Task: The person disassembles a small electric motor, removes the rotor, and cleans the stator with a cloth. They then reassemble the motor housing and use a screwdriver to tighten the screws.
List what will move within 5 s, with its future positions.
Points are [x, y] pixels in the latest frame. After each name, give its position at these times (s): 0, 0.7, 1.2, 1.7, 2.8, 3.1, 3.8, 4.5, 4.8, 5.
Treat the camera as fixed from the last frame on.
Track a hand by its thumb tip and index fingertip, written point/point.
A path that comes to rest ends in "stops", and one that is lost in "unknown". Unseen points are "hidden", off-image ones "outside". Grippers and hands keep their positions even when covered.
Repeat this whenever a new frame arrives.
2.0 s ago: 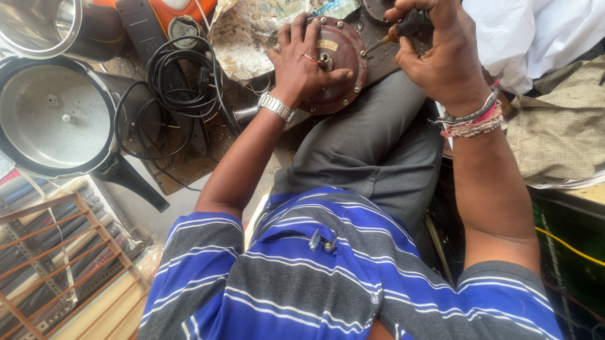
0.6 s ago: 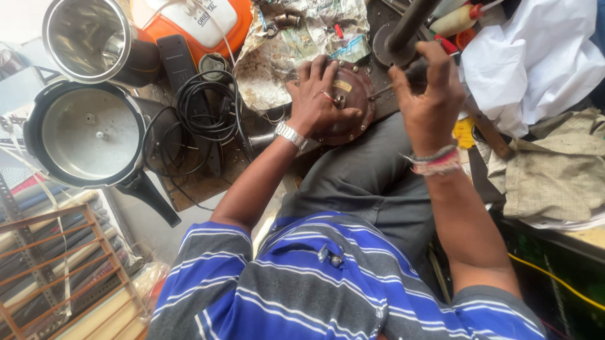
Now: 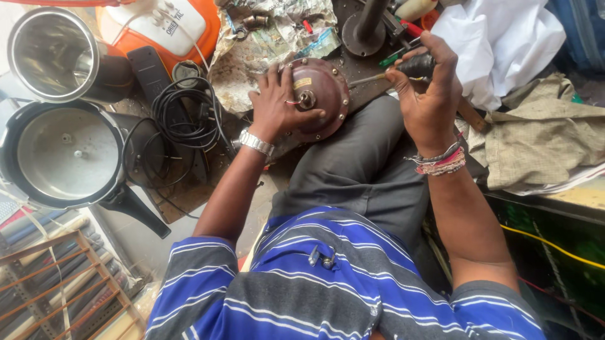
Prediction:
round maroon motor housing: [310, 98] [306, 79] [308, 86] stops
black-handled screwdriver: [393, 74] [387, 69] [377, 68] [377, 71] [372, 69] [370, 68] [353, 62] stops
left hand: [321, 117]/[286, 64] [319, 86]/[284, 54] [325, 87]/[289, 54] [322, 94]/[284, 49] [327, 93]/[289, 51] stops
right hand: [388, 71]/[425, 42] [382, 68]/[415, 44] [375, 65]/[396, 49] [377, 66]/[397, 49] [365, 64]/[385, 42] [362, 65]/[382, 46] [349, 60]/[354, 31] [349, 63]/[358, 21] [351, 62]/[358, 25] [346, 61]/[357, 11]

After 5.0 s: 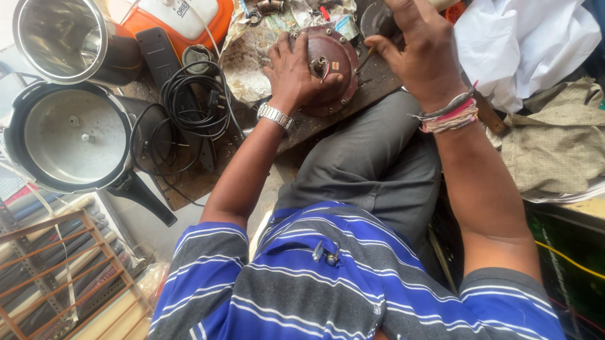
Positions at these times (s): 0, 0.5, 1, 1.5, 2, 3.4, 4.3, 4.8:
round maroon motor housing: [318, 71] [319, 67] [320, 68] [321, 69] [320, 58] [317, 70] [327, 73] [327, 72]
black-handled screwdriver: [374, 44] [379, 45] [381, 47] [382, 45] [389, 35] [393, 59] [384, 34] [385, 29]
left hand: [339, 79]/[303, 31] [338, 78]/[304, 30] [339, 60]/[305, 26] [338, 53]/[310, 25] [336, 53]/[312, 25] [334, 61]/[304, 13] [339, 58]/[321, 24] [340, 58]/[322, 25]
right hand: [364, 45]/outside [372, 48]/[388, 1] [392, 25]/[375, 27] [419, 6]/[394, 12] outside/[398, 4] [422, 21]/[416, 32] [403, 1]/outside outside

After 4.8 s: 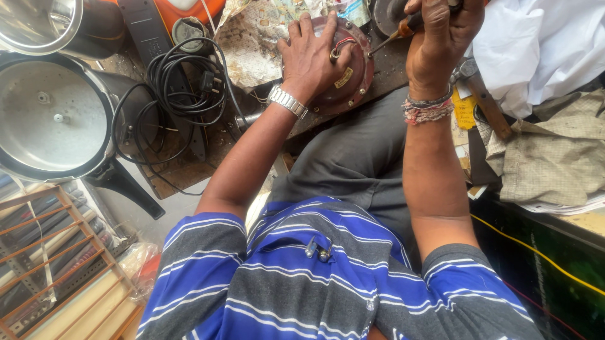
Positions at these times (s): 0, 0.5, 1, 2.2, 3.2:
black-handled screwdriver: [403, 30] [405, 31] [406, 32] [407, 48] [418, 69]

